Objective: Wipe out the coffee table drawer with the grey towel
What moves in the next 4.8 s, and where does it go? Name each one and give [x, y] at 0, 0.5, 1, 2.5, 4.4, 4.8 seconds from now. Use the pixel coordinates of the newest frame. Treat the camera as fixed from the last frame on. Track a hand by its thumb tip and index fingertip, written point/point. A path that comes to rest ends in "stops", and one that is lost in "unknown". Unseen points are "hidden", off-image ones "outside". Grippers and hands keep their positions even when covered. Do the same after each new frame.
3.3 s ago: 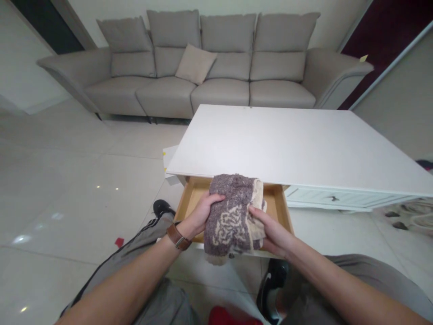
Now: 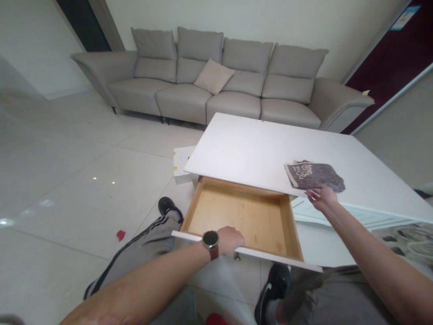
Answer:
grey patterned towel: [314, 176] [314, 176] [286, 196] [220, 202] [232, 209] [194, 195]
white-fronted wooden drawer: [242, 221] [247, 213] [240, 203] [248, 206] [239, 206] [227, 209]
left hand: [235, 255]/[236, 255] [233, 231]/[237, 234] [213, 203]/[209, 201] [198, 185]/[199, 184] [203, 190]/[201, 193] [158, 165]/[162, 162]
right hand: [314, 189]/[317, 187] [310, 186]/[308, 180] [280, 207]/[276, 205] [212, 210]/[204, 204] [235, 204]/[243, 198] [193, 205]/[181, 192]

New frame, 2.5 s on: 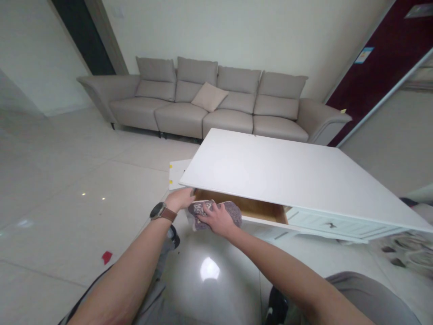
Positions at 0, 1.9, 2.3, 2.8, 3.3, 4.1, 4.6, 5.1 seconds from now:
grey patterned towel: [215, 214] [228, 221] [189, 207] [217, 215] [241, 223] [274, 246] [296, 177] [298, 182]
white-fronted wooden drawer: [242, 217] [232, 217] [221, 220] [221, 220] [221, 220] [241, 215] [243, 213] [241, 211]
left hand: [193, 197]/[193, 196] [197, 202]/[195, 206] [153, 178]/[157, 175] [175, 182]/[178, 182] [191, 186]/[195, 187] [211, 211]/[219, 195] [211, 210]/[218, 188] [214, 203]/[219, 187]
right hand: [207, 223]/[198, 217] [230, 216]/[238, 209] [187, 218]/[176, 205] unknown

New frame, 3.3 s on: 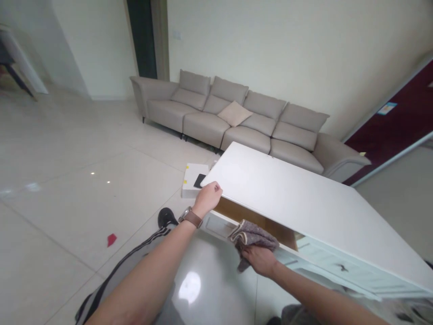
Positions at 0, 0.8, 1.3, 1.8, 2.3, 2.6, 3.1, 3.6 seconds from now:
grey patterned towel: [252, 239] [288, 271] [315, 207] [318, 212] [321, 217] stops
white-fronted wooden drawer: [248, 226] [258, 230] [257, 229] [255, 226] [254, 223] [253, 223] [249, 220] [249, 220]
left hand: [219, 190]/[221, 192] [226, 219]/[237, 205] [226, 218]/[236, 198] [230, 212]/[237, 198] [233, 206]/[236, 197] [233, 204]/[236, 196] [234, 202]/[237, 197] [264, 240]/[271, 230]
right hand: [249, 256]/[243, 257] [290, 267]/[278, 259] [327, 215]/[329, 215] unknown

